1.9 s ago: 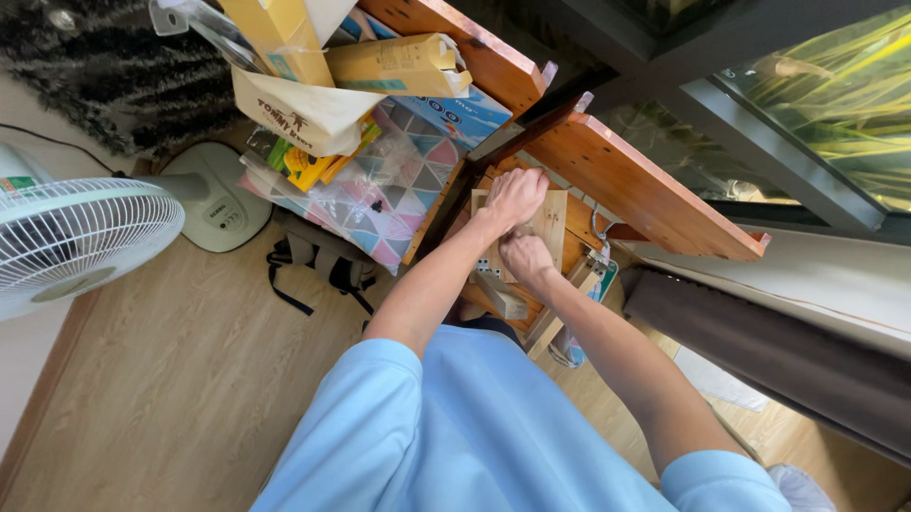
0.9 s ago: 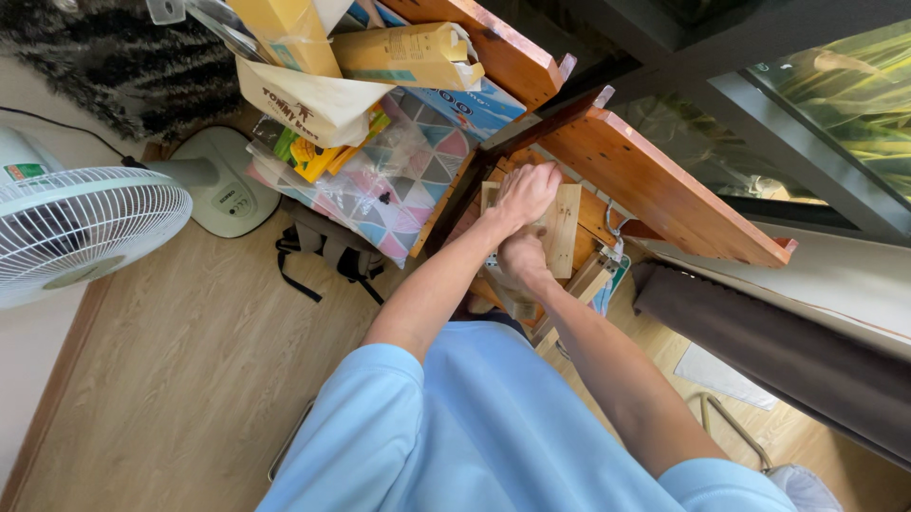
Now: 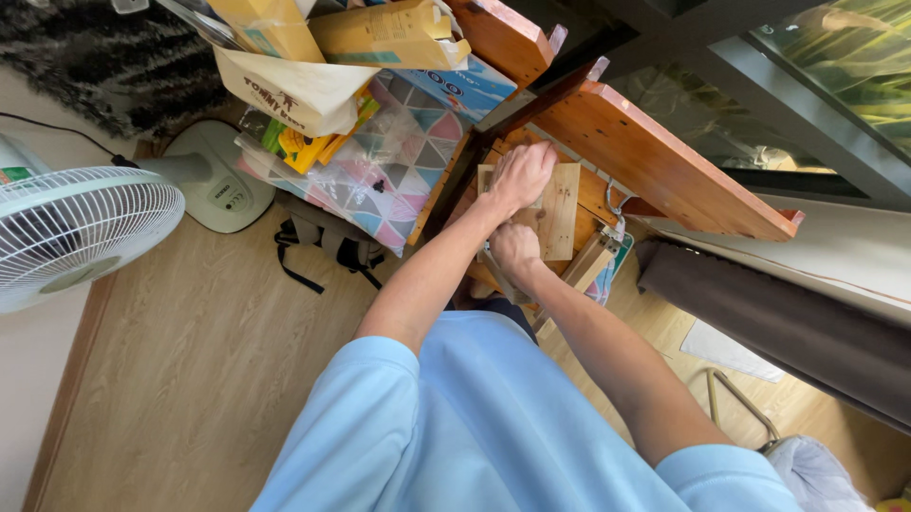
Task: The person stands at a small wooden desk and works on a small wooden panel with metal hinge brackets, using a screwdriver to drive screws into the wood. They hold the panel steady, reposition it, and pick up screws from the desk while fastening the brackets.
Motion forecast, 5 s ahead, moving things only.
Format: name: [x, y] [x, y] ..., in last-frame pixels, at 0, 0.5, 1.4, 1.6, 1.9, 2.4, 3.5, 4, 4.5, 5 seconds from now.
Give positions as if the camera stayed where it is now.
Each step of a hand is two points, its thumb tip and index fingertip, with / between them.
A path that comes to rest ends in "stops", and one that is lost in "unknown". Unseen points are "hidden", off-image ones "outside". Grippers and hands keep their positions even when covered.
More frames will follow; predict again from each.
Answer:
purple-handled screwdriver: hidden hidden hidden hidden [512, 226] [484, 241] [501, 243] [504, 247] [512, 256] [562, 267]
small black screw: hidden hidden hidden hidden hidden hidden hidden hidden [429, 215] [515, 222]
left hand: [551, 147]/[547, 159] [549, 147]/[546, 164] [549, 147]/[544, 161] [549, 142]/[543, 155] [514, 136]/[521, 151] [402, 202]/[400, 204] [387, 180]/[380, 185] [384, 190]/[381, 196] [436, 200]/[435, 199] [519, 213]/[519, 218]
right hand: [500, 240]/[501, 234] [507, 197]/[506, 211] [491, 211]/[504, 217] [490, 212]/[506, 217] [508, 229]/[518, 232] [491, 253]/[500, 242] [506, 257]/[516, 247] [507, 258]/[517, 250] [517, 268]/[522, 260] [564, 281]/[570, 273]

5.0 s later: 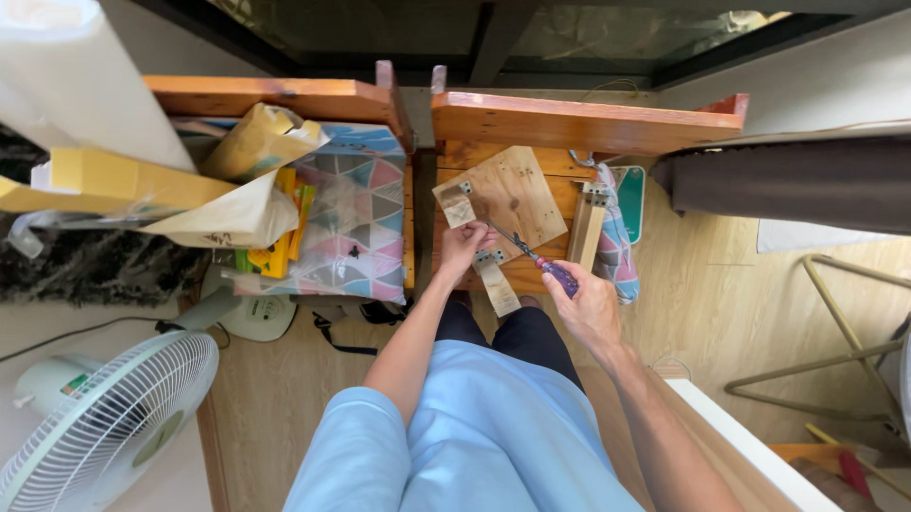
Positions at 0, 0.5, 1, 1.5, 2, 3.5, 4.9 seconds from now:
purple-handled screwdriver: [539, 260] [556, 263] [580, 268] [594, 281] [577, 262] [501, 211] [495, 185]
small black screw: [488, 229] hidden hidden hidden [521, 209] [474, 185] hidden
left hand: [488, 220]/[491, 223] [483, 227]/[479, 226] [509, 208]/[500, 201] [506, 189]/[506, 191] [519, 195]/[522, 198] [486, 180]/[469, 160] [458, 149]/[456, 157]
right hand: [546, 274]/[552, 262] [564, 277]/[571, 268] [586, 283]/[594, 276] [601, 296]/[605, 289] [583, 275]/[589, 268] [503, 227]/[508, 213] [496, 171]/[490, 186]

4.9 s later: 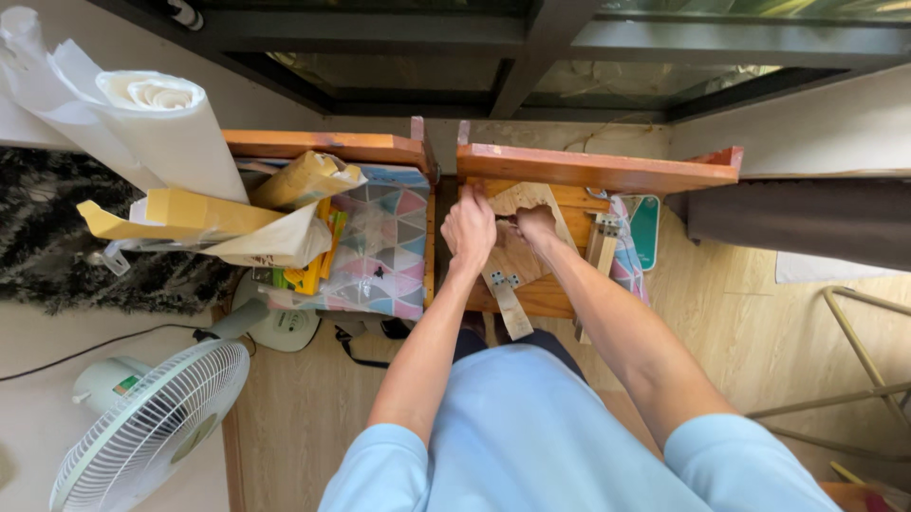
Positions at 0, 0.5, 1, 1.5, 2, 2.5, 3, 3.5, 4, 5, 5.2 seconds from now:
purple-handled screwdriver: [511, 219] [501, 223] [504, 218] [500, 223] [502, 224] [505, 216] [505, 216] [505, 215] [520, 237] [576, 281] [575, 282]
left hand: [478, 188]/[476, 194] [471, 185]/[473, 196] [472, 185]/[472, 192] [474, 187]/[473, 190] [474, 185]/[473, 190] [474, 185]/[473, 191] [475, 185]/[474, 191] [475, 185]/[472, 191] [476, 185]/[473, 195] [516, 334]/[515, 318] [496, 341]/[497, 325]
right hand: [513, 207]/[506, 220] [506, 240]/[507, 236] [500, 226]/[512, 224] [487, 207]/[485, 220] [512, 243]/[504, 234] [508, 220]/[511, 229] [485, 215]/[488, 215] [510, 201]/[512, 209] [515, 238]/[516, 238] [574, 290]/[578, 276] [576, 289]/[582, 276]

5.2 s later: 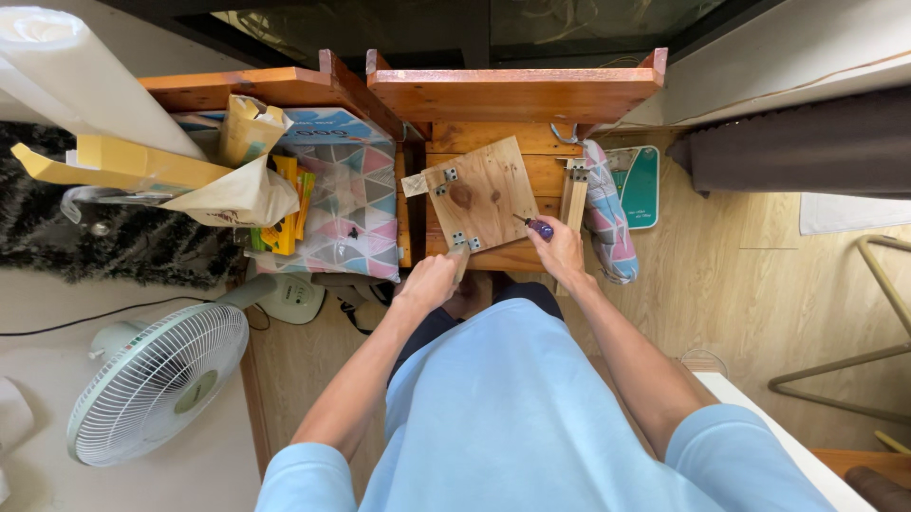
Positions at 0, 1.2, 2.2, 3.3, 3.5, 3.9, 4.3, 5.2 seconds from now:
purple-handled screwdriver: [531, 223] [567, 255] [552, 269] [531, 217] [532, 206] [533, 191] [525, 160] [524, 154]
wooden leg with metal brackets: [574, 203] [572, 223] [533, 260] [521, 211] [520, 204] [515, 186] [513, 164] [516, 152]
left hand: [451, 284]/[451, 268] [500, 272]/[500, 261] [521, 345]/[522, 309] [503, 239]/[517, 232] [502, 227]/[522, 219] [492, 200]/[485, 193] [489, 200]/[485, 196] [483, 171]/[482, 161]
right hand: [530, 229]/[538, 217] [558, 256]/[576, 261] [532, 275]/[553, 288] [522, 244]/[513, 224] [520, 228]/[512, 208] [525, 213]/[527, 180] [508, 179]/[528, 155] [524, 167]/[515, 146]

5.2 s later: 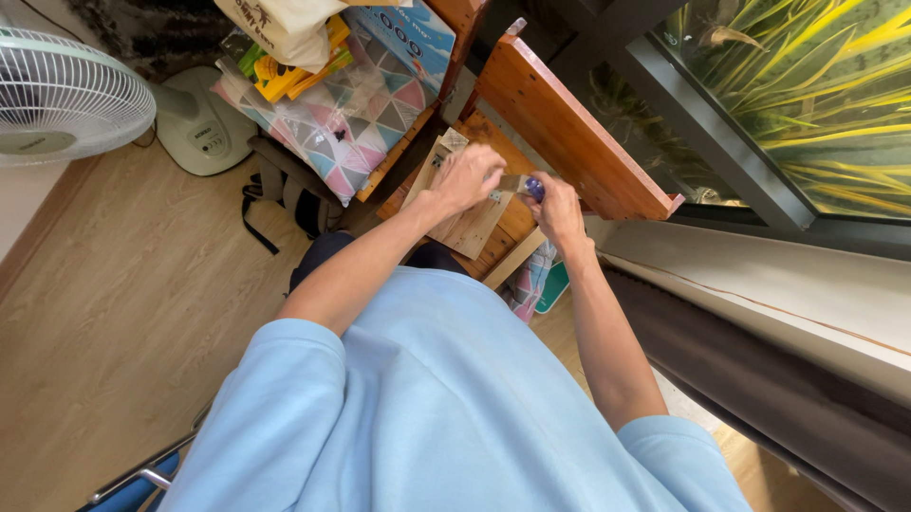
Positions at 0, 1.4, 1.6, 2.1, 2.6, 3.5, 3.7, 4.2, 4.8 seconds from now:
purple-handled screwdriver: [532, 188] [547, 182] [548, 179] [544, 185] [545, 184] [545, 182] [547, 180] [556, 193] [484, 213]
left hand: [494, 174]/[497, 167] [465, 151]/[471, 133] [464, 152]/[471, 133] [465, 151]/[471, 133] [465, 151]/[470, 133] [464, 151]/[470, 132] [467, 150]/[471, 132] [467, 150]/[469, 134] [352, 175]/[352, 178]
right hand: [525, 196]/[531, 177] [530, 187]/[537, 178] [531, 185]/[536, 174] [529, 192]/[537, 180] [529, 189]/[540, 176] [525, 187]/[542, 174] [524, 189]/[550, 163] [533, 192]/[567, 166] [464, 200]/[477, 193]

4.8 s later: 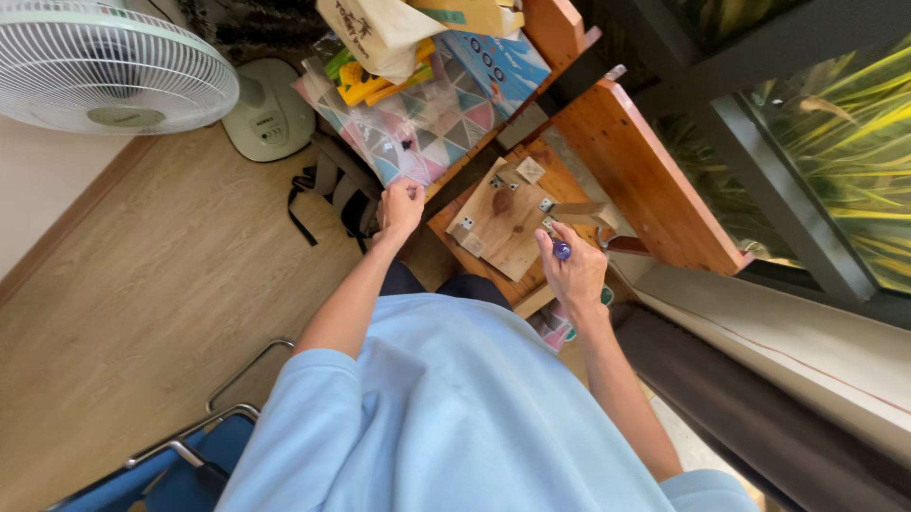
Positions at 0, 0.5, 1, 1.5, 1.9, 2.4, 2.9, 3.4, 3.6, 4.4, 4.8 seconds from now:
purple-handled screwdriver: [558, 246] [465, 200] [433, 195] [430, 200] [435, 206] [493, 268] [550, 299] [575, 323] [573, 323] [566, 262] [566, 241]
small black screw: hidden hidden hidden hidden hidden [448, 172] [524, 201] [547, 219] [554, 222] [551, 235] [552, 222]
left hand: [421, 187]/[419, 190] [388, 157]/[386, 156] [394, 140]/[388, 129] [396, 140]/[392, 135] [395, 129]/[390, 133] [447, 159]/[446, 161] [526, 193]/[527, 194] [547, 211]/[546, 208] [550, 216]/[550, 218] [557, 222]/[561, 222] [552, 211]/[559, 212]
right hand: [541, 232]/[553, 225] [461, 208]/[469, 198] [425, 209]/[438, 197] [420, 215]/[436, 203] [424, 218]/[439, 204] [491, 284]/[502, 276] [554, 321]/[560, 311] [581, 342]/[582, 330] [577, 343]/[578, 331] [563, 271]/[569, 261] [566, 250]/[567, 242]

